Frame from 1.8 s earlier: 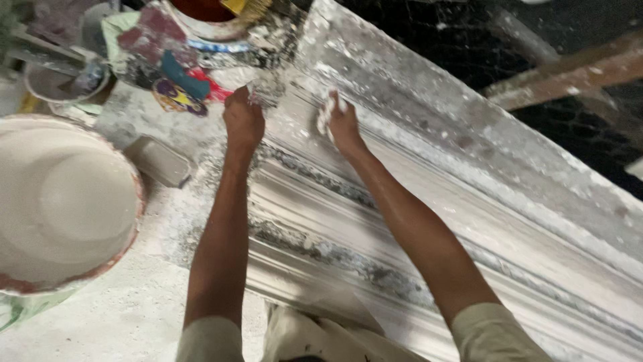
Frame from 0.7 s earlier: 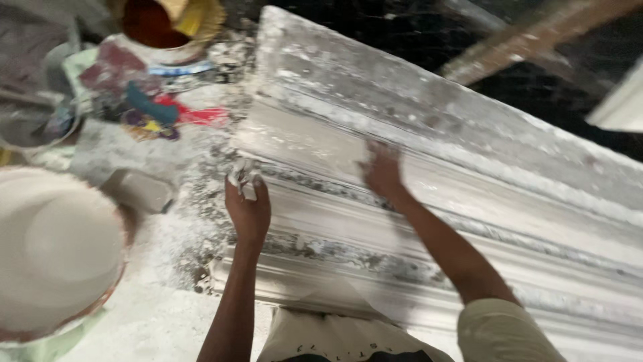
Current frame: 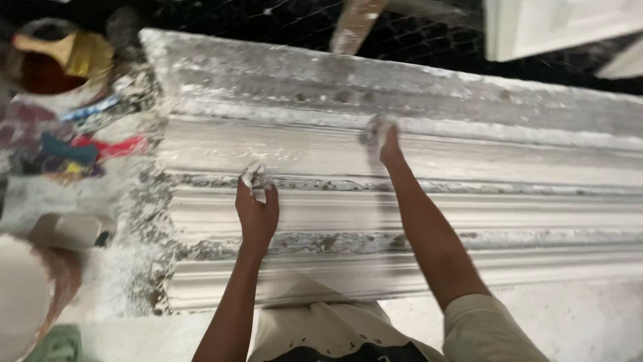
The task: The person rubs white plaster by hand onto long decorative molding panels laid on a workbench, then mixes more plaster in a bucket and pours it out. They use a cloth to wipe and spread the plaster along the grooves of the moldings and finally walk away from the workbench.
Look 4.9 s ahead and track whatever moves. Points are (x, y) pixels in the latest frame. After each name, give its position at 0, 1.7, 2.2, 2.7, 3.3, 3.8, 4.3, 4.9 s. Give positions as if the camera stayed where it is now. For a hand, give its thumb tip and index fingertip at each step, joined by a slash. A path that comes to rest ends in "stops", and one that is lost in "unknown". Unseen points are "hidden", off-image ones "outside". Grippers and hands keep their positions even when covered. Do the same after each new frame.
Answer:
plaster-smeared bundle of fiber strings: hidden outside hidden hidden (519, 174) (504, 173) (533, 186) (455, 189)
left hand: (269, 181)/(257, 162) (482, 192)/(475, 174) (482, 200)/(474, 182) (483, 200)/(478, 187) (525, 182)/(518, 173) outside outside (452, 194)/(443, 187)
right hand: (386, 104)/(372, 115) outside unknown

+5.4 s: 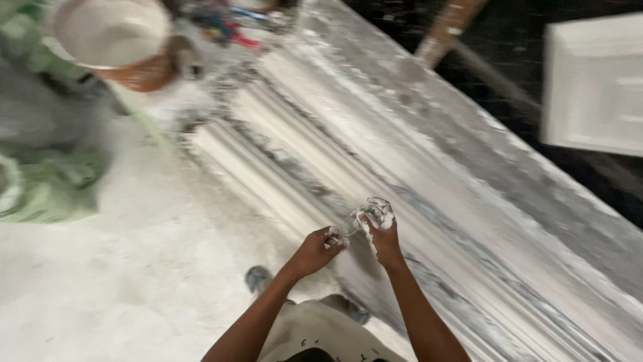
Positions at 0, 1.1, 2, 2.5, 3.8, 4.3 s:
plaster-smeared bundle of fiber strings: (374, 212) (313, 128) (289, 74) (286, 75) (309, 101) (311, 100)
left hand: (345, 244)/(343, 240) (293, 127)/(291, 135) (276, 70)/(272, 71) (269, 77)/(267, 77) (273, 94)/(271, 94) (277, 110)/(278, 104)
right hand: (362, 216)/(368, 203) (313, 137)/(308, 129) (277, 90)/(287, 77) (272, 86)/(283, 75) (301, 102)/(309, 105) (300, 99)/(315, 97)

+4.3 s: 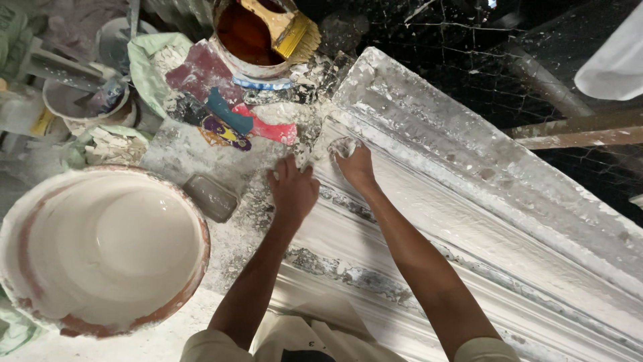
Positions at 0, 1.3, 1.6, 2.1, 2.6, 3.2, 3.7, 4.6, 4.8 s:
plaster-smeared bundle of fiber strings: (344, 147) (403, 172) (415, 184) (407, 199) (385, 174) (388, 174) (401, 178) (388, 165) (348, 148)
left hand: (312, 178)/(309, 167) (346, 157)/(340, 134) (350, 182)/(340, 160) (376, 221)/(364, 202) (355, 210)/(342, 190) (321, 170)/(308, 157) (318, 139)/(304, 131) (364, 174)/(354, 149) (327, 162)/(318, 146)
right hand: (332, 150)/(347, 139) (396, 177)/(397, 169) (409, 190)/(410, 180) (411, 207)/(397, 197) (387, 182)/(374, 172) (386, 180)/(379, 173) (396, 182)/(396, 175) (384, 166)/(384, 147) (342, 153)/(341, 131)

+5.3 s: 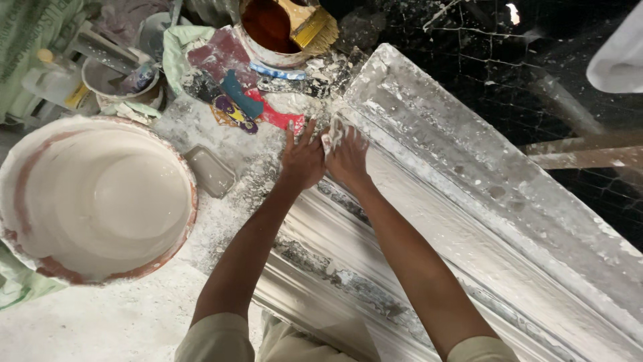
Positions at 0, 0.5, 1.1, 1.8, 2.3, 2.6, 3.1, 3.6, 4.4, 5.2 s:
plaster-coated orange bucket: (97, 200) (97, 200) (97, 200) (97, 200) (97, 200) (97, 200) (115, 198) (170, 173) (162, 184) (165, 183)
left hand: (327, 157)/(327, 142) (364, 183)/(363, 159) (309, 205)/(301, 182) (328, 170)/(323, 152) (399, 210)/(401, 186) (376, 183)/(372, 161) (114, 191)/(72, 177) (117, 150)/(90, 142) (119, 163)/(100, 154) (120, 162)/(103, 155)
right hand: (326, 140)/(338, 119) (377, 190)/(397, 166) (306, 154)/(305, 124) (369, 82)/(361, 86) (444, 172)/(431, 169) (449, 184)/(454, 177) (281, 149)/(267, 121) (193, 182)/(197, 167) (233, 186)/(230, 176) (207, 171)/(216, 173)

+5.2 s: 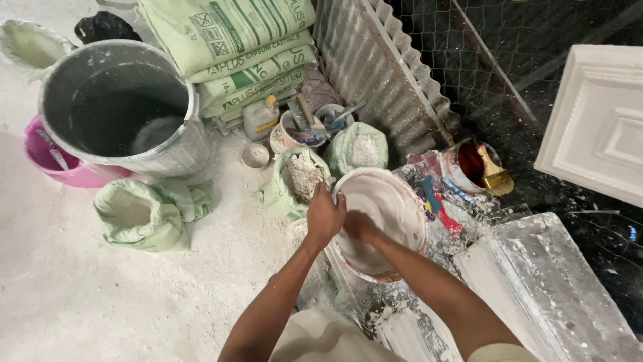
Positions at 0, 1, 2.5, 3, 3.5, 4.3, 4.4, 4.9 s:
right hand: (345, 224)/(349, 228) (345, 231)/(345, 232) (335, 240)/(337, 240) (366, 221)/(370, 219) (345, 228)/(348, 232) (362, 223)/(365, 227) (347, 215)/(350, 220) (373, 220)/(377, 219)

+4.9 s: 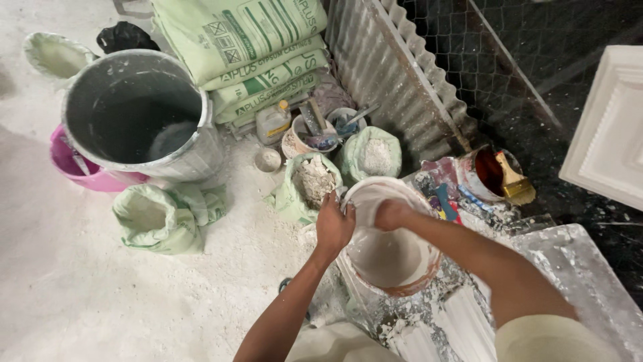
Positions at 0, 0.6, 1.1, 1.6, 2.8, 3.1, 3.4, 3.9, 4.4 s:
plaster-coated orange bucket: (390, 235) (389, 237) (389, 236) (387, 237) (382, 233) (381, 230) (380, 228) (373, 215) (503, 242)
left hand: (350, 206)/(340, 193) (349, 204)/(335, 189) (348, 204)/(336, 191) (348, 207)/(340, 197) (344, 208)/(327, 194) (343, 205)/(322, 192) (344, 197)/(317, 187) (351, 185)/(324, 184) (481, 201)/(466, 197)
right hand: (385, 227)/(389, 226) (356, 250)/(356, 249) (361, 256)/(364, 259) (359, 265)/(362, 264) (381, 227)/(386, 226) (378, 227)/(378, 220) (430, 231)/(429, 222) (424, 229)/(426, 233) (544, 276)/(538, 276)

